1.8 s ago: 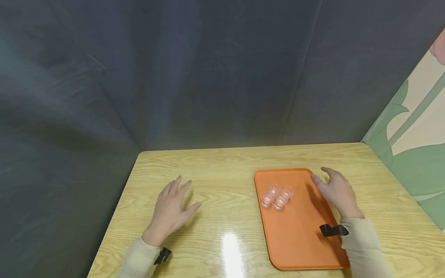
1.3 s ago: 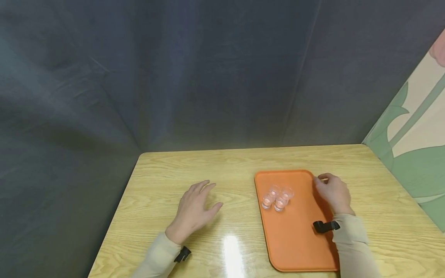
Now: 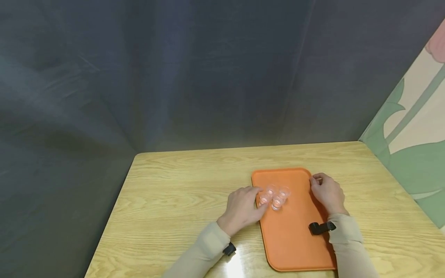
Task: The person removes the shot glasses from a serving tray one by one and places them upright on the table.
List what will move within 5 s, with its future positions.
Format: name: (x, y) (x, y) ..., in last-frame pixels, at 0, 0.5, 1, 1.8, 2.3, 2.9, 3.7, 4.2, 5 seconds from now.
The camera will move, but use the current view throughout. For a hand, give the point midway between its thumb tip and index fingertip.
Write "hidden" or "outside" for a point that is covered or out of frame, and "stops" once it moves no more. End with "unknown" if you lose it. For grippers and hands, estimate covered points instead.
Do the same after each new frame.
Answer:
clear shot glass: (264, 200) (264, 201) (263, 201) (258, 201) (241, 195) (207, 193) (164, 191) (157, 191) hidden
left hand: (270, 196) (273, 197) (269, 197) (266, 199) (250, 193) (216, 188) (170, 186) (162, 186) (172, 184)

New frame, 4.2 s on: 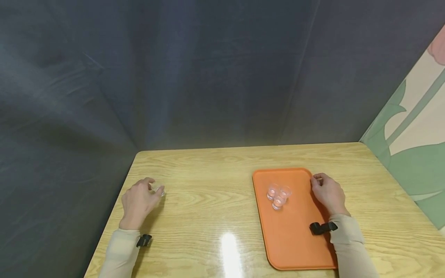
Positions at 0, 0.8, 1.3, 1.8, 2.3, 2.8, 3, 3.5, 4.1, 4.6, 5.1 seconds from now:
left hand: (163, 185) (173, 183) (185, 187) (197, 187) (210, 187) (223, 188) (231, 190) (249, 196) (268, 199) (281, 199) (285, 195)

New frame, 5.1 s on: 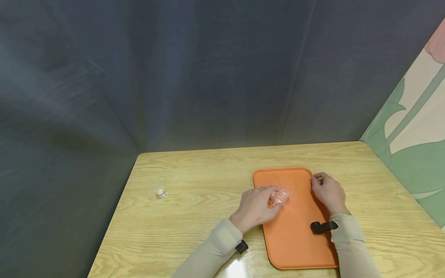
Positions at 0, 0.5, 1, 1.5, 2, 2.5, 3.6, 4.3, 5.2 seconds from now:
clear shot glass: (278, 200) (278, 200) (278, 201) (281, 209) (285, 215) (287, 215) (270, 208) (251, 202) (218, 195)
left hand: (285, 195) (288, 195) (289, 197) (289, 208) (293, 214) (297, 214) (280, 211) (261, 203) (227, 194)

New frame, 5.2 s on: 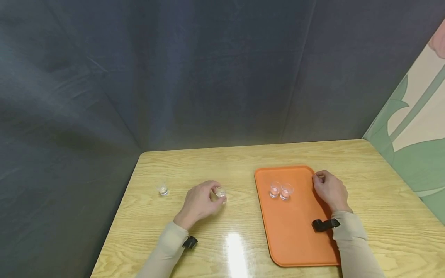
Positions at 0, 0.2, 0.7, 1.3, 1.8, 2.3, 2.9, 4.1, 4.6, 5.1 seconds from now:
clear shot glass: (220, 194) (215, 194) (201, 194) (188, 196) (172, 197) (161, 198) (158, 199) hidden hidden hidden
left hand: (229, 192) (223, 192) (209, 192) (196, 194) (178, 193) (168, 195) (163, 196) (171, 190) (183, 193) (196, 193)

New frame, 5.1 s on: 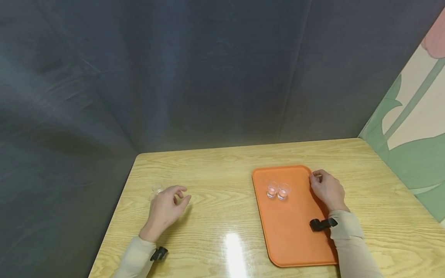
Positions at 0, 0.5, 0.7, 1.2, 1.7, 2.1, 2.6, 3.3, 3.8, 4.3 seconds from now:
left hand: (194, 194) (206, 193) (211, 193) (223, 193) (235, 195) (244, 195) (256, 194) (272, 189) (281, 186) (281, 190)

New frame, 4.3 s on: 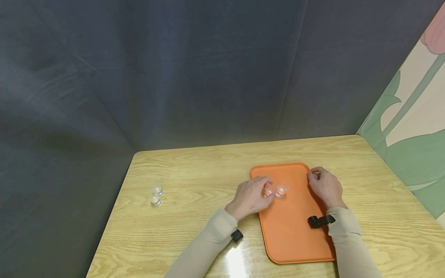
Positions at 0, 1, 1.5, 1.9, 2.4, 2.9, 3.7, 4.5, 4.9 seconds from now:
clear shot glass: (268, 190) (270, 202) (270, 204) (269, 202) (269, 202) (261, 196) (243, 193) (218, 197) (204, 196)
left hand: (279, 188) (280, 201) (280, 202) (280, 202) (278, 200) (269, 194) (253, 191) (226, 192) (211, 191)

